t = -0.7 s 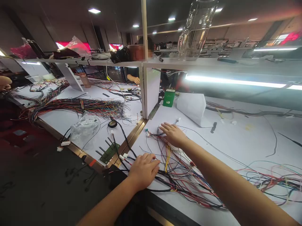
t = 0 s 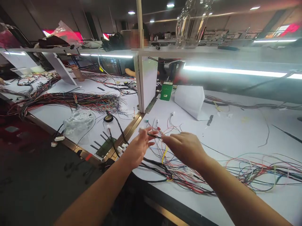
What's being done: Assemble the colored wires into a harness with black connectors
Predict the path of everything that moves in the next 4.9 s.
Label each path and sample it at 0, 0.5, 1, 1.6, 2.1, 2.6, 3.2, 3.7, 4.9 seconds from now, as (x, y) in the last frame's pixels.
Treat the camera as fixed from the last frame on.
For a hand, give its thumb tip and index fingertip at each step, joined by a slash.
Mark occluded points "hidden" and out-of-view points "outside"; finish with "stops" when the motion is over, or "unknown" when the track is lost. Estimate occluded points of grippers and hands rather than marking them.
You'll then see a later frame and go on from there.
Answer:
colored wire harness with black-taped branches: (182, 173) (183, 172) (186, 173) (186, 170) (186, 172) (185, 170) (183, 173) (193, 188) (189, 182)
left hand: (145, 131)/(153, 131) (121, 129)/(124, 130) (118, 128)/(121, 128) (116, 134)/(120, 134) (131, 142)/(134, 141) (140, 141)/(140, 135) (125, 164)/(135, 161) unknown
right hand: (168, 141)/(164, 140) (205, 153)/(202, 151) (250, 167)/(245, 162) (214, 186)/(204, 175) (189, 170)/(185, 169) (184, 155)/(180, 146) (195, 170)/(186, 169) (209, 217)/(211, 225) (163, 172)/(167, 171)

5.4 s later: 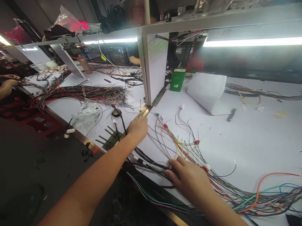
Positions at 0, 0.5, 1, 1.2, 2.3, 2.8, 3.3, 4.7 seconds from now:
colored wire harness with black-taped branches: (201, 177) (202, 174) (208, 179) (201, 171) (201, 166) (192, 164) (205, 167) (196, 167)
black tape roll: outside outside outside outside outside outside (247, 125) (247, 125)
left hand: (151, 126)/(148, 124) (164, 146)/(167, 136) (183, 166)/(184, 158) (173, 140)/(171, 134) (207, 159)/(206, 143) (213, 176)/(217, 175) (230, 178)/(233, 179) (221, 178)/(223, 177)
right hand: (170, 166)/(172, 162) (191, 118)/(187, 114) (219, 150)/(214, 144) (216, 159)/(210, 156) (297, 171)/(289, 156) (300, 198)/(285, 183) (249, 215)/(242, 180) (252, 207)/(234, 185)

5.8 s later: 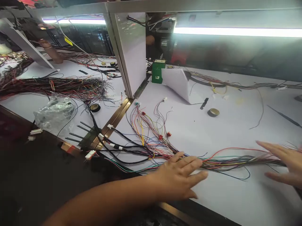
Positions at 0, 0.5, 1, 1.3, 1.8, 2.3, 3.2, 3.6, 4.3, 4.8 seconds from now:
colored wire harness with black-taped branches: (175, 157) (174, 155) (171, 157) (171, 157) (173, 156) (173, 155) (178, 152) (180, 154) (180, 157) (177, 161)
left hand: (200, 198)/(205, 175) (144, 167)/(152, 160) (135, 143)/(138, 139) (148, 139)/(145, 135) (137, 136)/(133, 131) (137, 129)/(136, 129) (140, 125)/(142, 127) (120, 122)/(135, 131) (121, 121)/(135, 129) (141, 134)/(137, 129)

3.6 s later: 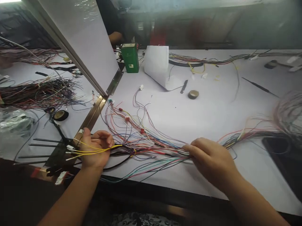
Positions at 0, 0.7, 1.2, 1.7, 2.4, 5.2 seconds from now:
colored wire harness with black-taped branches: (158, 151) (160, 153) (158, 157) (148, 156) (137, 153) hidden
black smartphone: (285, 163) (285, 163) (285, 163) (285, 163) hidden outside
left hand: (86, 129)/(106, 136) (88, 128)/(106, 134) (113, 138)/(109, 133) (120, 147)/(112, 137) (82, 133)/(89, 130) unknown
right hand: (192, 151)/(185, 151) (230, 174)/(213, 162) (237, 181)/(209, 169) (145, 158)/(132, 156) (122, 144)/(121, 143) (282, 156)/outside

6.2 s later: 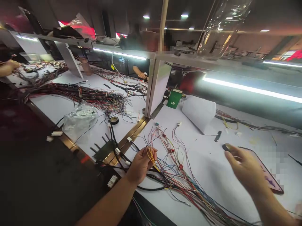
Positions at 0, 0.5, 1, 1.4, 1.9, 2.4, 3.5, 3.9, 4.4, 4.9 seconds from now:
colored wire harness with black-taped branches: (183, 186) (186, 193) (177, 185) (172, 184) (175, 183) (177, 181) stops
left hand: (153, 151)/(155, 153) (140, 144)/(147, 147) (125, 129)/(134, 130) (126, 137)/(139, 138) (130, 136)/(140, 138) (141, 135)/(144, 139) (141, 144)/(146, 146) (140, 145)/(142, 144) (144, 153)/(132, 141) (144, 152)/(147, 153)
right hand: (225, 155)/(226, 149) (153, 176)/(148, 178) (155, 188)/(145, 188) (146, 168)/(141, 164) (158, 165)/(155, 160) (162, 162)/(160, 166) (163, 164)/(164, 169) stops

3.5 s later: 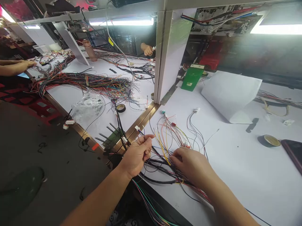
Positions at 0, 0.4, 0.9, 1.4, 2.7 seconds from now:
colored wire harness with black-taped branches: (193, 179) (193, 179) (193, 180) (192, 180) (207, 186)
left hand: (148, 135)/(154, 137) (147, 135)/(149, 134) (151, 146)/(138, 131) (152, 144)/(155, 145) (147, 139)/(151, 135)
right hand: (174, 156)/(176, 161) (174, 156)/(175, 161) (172, 155)/(175, 159) (174, 156)/(175, 161) (181, 150)/(178, 147)

